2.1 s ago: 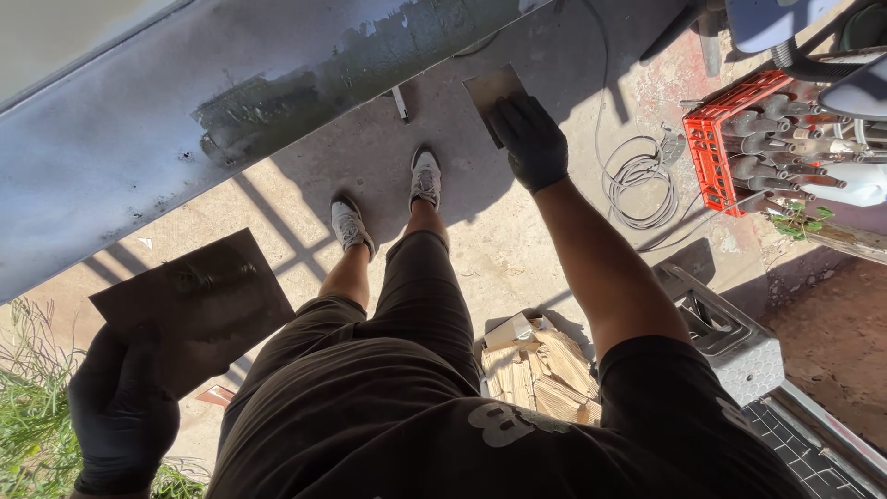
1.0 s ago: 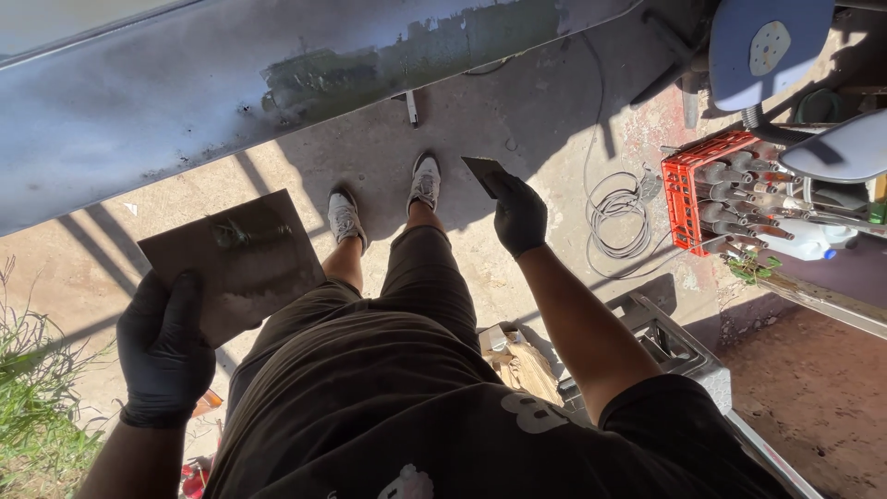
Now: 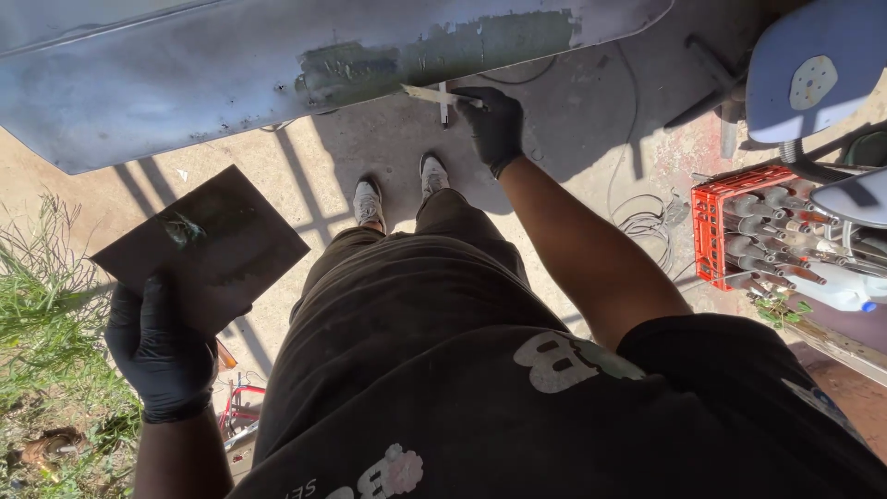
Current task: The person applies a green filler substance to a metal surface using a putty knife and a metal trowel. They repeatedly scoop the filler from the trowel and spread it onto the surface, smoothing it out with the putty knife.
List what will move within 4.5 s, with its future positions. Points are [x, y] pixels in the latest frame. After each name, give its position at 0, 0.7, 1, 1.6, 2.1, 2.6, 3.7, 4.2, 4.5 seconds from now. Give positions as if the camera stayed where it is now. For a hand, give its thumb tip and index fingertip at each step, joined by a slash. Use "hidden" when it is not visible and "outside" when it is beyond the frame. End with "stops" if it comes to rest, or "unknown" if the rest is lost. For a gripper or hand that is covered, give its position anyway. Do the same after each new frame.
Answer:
large metal trowel plate with green filler: [202, 254] [235, 281] [219, 302] [195, 297] [105, 280] [36, 301] [35, 290] [76, 325] [65, 278]
small rectangular metal putty knife: [437, 96] [552, 75] [381, 118] [516, 145] [355, 181] [37, 320] [327, 186] [292, 146] [231, 112]
left hand: [159, 281]/[158, 252] [198, 319]/[186, 286] [183, 344]/[182, 329] [147, 328]/[143, 312] [116, 329]/[69, 286] [47, 346]/[12, 284] outside [26, 358]/[27, 328] [11, 288]/[17, 271]
right hand: [460, 101]/[455, 90] [564, 78]/[564, 71] [408, 120]/[405, 107] [524, 135]/[520, 120] [374, 190]/[354, 167] [70, 324]/[21, 332] [339, 202]/[321, 150] [303, 148]/[292, 130] [254, 123]/[217, 111]

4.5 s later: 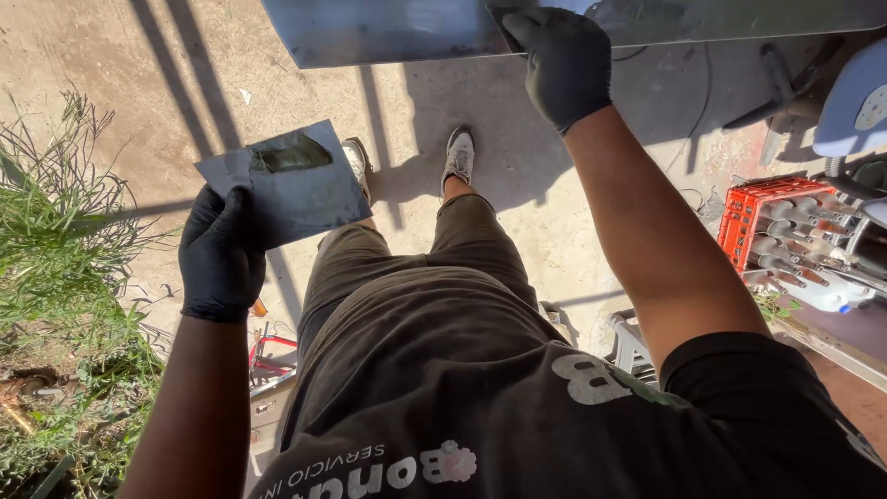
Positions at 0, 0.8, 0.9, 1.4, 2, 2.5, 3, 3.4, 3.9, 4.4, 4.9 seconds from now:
large metal trowel plate with green filler: [286, 186] [294, 95] [289, 96] [289, 94] [284, 93] [281, 95] [280, 105] stops
small rectangular metal putty knife: [516, 25] [502, 63] [499, 72] [517, 73] [478, 92] [480, 34] [490, 116] [515, 41] [532, 100] [546, 62] [567, 45]
left hand: [235, 189]/[237, 170] [251, 55]/[257, 57] [248, 53]/[259, 50] [248, 56]/[262, 52] [242, 53]/[257, 44] [241, 56]/[243, 60] [240, 60]/[248, 64] stops
right hand: [534, 42]/[502, 21] [487, 83]/[479, 58] [483, 90]/[477, 65] [507, 87]/[497, 63] [477, 107]/[468, 86] [475, 49]/[459, 29] [494, 128]/[478, 106] [511, 61]/[498, 35] [525, 117]/[518, 94] [531, 74]/[525, 54] [556, 64]/[549, 43]

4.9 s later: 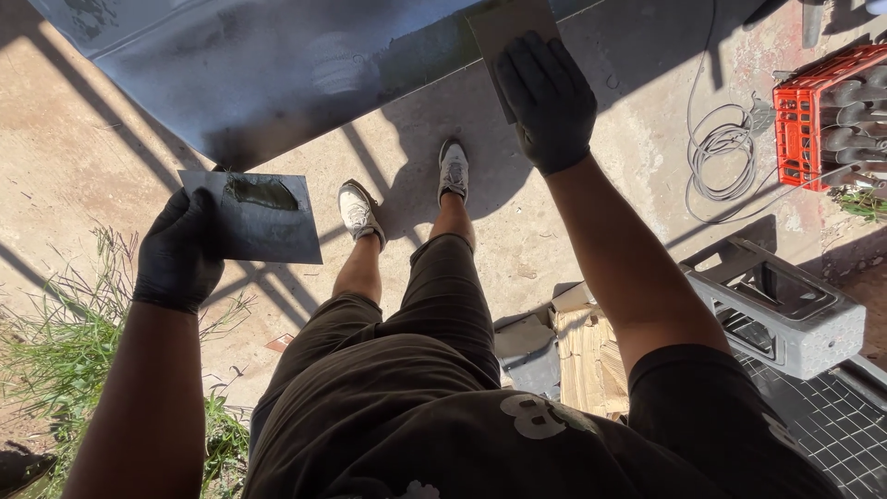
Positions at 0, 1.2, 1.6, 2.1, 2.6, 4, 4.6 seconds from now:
small rectangular metal putty knife: [518, 55] [522, 56] [517, 125] [498, 61] [545, 56] [523, 122] [563, 6]
right hand: [512, 81]/[498, 60] [511, 72]/[501, 57] [528, 130]/[509, 126] [482, 85]/[469, 69] [540, 87]/[521, 60] [519, 127]/[511, 127] [553, 48]/[537, 21]

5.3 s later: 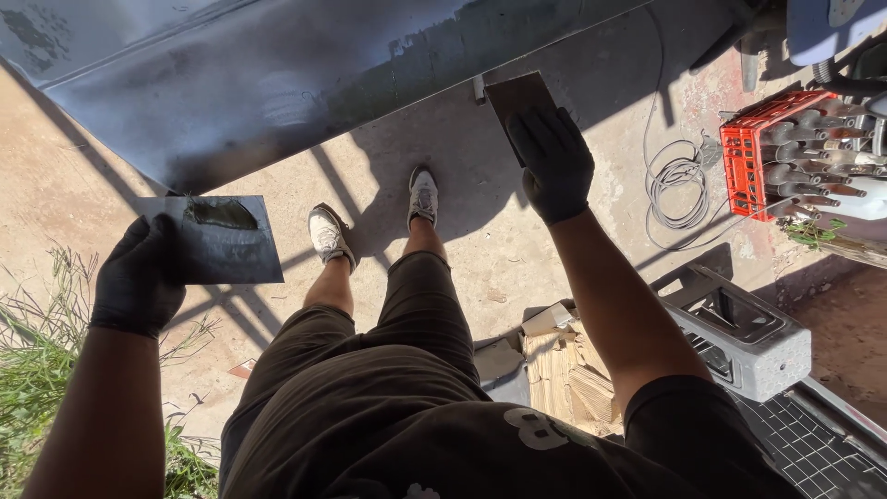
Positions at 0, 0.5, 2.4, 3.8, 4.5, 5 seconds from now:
large metal trowel plate with green filler: [206, 240] [208, 238] [162, 340] [129, 300] [114, 229] [170, 226]
small rectangular metal putty knife: [525, 118] [511, 84] [472, 98] [150, 293] [205, 318] [285, 113]
left hand: [161, 219]/[170, 211] [157, 222]/[172, 206] [142, 377]/[138, 349] [71, 292]/[68, 247] [50, 226]/[48, 189] [112, 205]/[138, 181]
right hand: [546, 149]/[510, 116] [502, 112]/[489, 93] [491, 101]/[488, 88] [211, 300]/[122, 286] [232, 302]/[201, 289] [328, 127]/[256, 110]

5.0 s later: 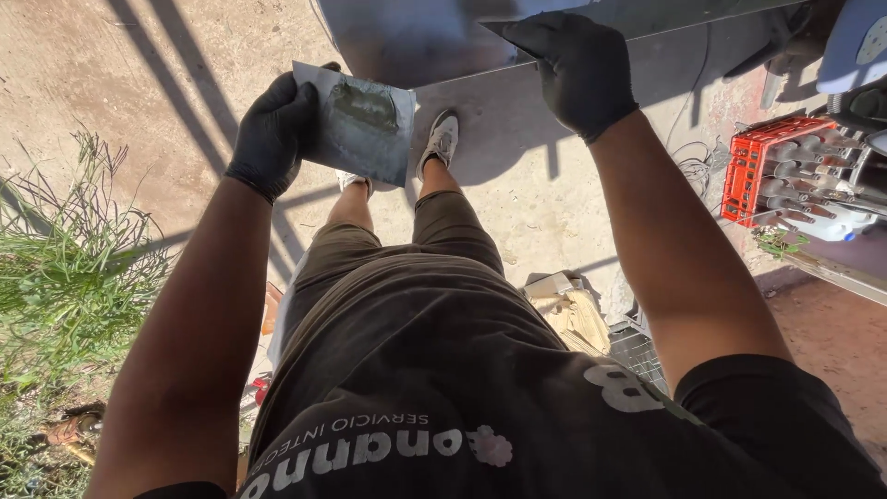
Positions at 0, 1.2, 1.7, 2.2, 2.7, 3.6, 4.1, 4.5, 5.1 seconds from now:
small rectangular metal putty knife: [516, 36] [494, 53] [501, 39] [545, 73] [487, 53] [491, 49] [499, 105] [480, 47] [486, 125]
left hand: [314, 91]/[332, 73] [305, 73]/[319, 58] [304, 76]/[322, 60] [305, 74]/[320, 59] [305, 71]/[319, 59] [303, 75]/[325, 56] [306, 74]/[325, 56] stops
right hand: [544, 59]/[496, 27] [492, 80]/[469, 84] [502, 66]/[478, 69] [547, 91]/[525, 88] [484, 87]/[458, 61] [481, 80]/[461, 57] [503, 124]/[483, 105] [467, 79]/[449, 53] [489, 145]/[468, 127]

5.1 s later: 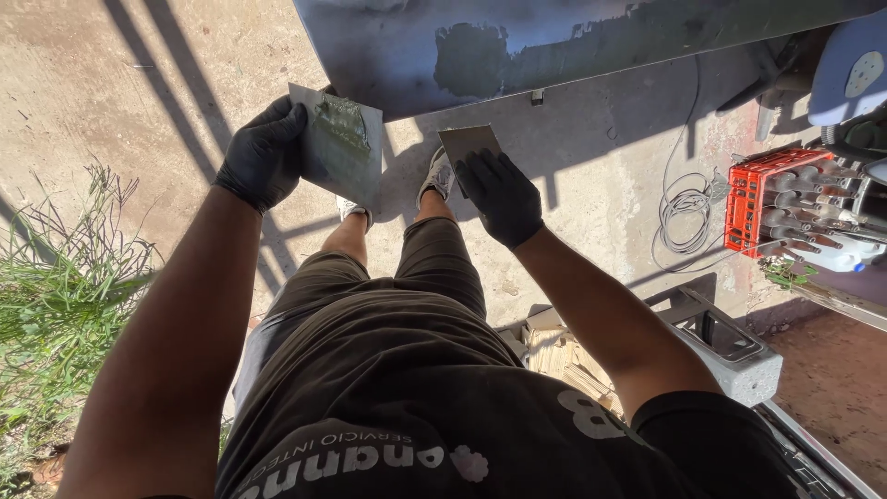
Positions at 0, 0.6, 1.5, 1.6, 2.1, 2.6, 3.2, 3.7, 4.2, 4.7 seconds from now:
large metal trowel plate with green filler: [335, 147] [336, 152] [336, 158] [333, 159] [333, 158] [336, 155] [337, 152] [335, 149] [316, 182] [373, 216]
small rectangular metal putty knife: [474, 158] [474, 121] [503, 81] [519, 83] [467, 80] [525, 90] [478, 89] [491, 158] [542, 221] [601, 226]
left hand: [305, 108]/[322, 94] [303, 116]/[325, 97] [302, 122]/[326, 99] [302, 121]/[325, 99] [301, 122]/[327, 99] [302, 120]/[324, 101] [304, 115]/[325, 97] [311, 104]/[317, 94] [282, 151]/[288, 139] [339, 204]/[341, 186]
right hand: [477, 177]/[457, 160] [472, 145]/[451, 126] [496, 97]/[496, 92] [521, 88]/[506, 83] [467, 103]/[458, 106] [533, 109]/[506, 119] [483, 122]/[452, 94] [501, 181]/[475, 162] [556, 227]/[567, 212] [611, 236]/[627, 224]

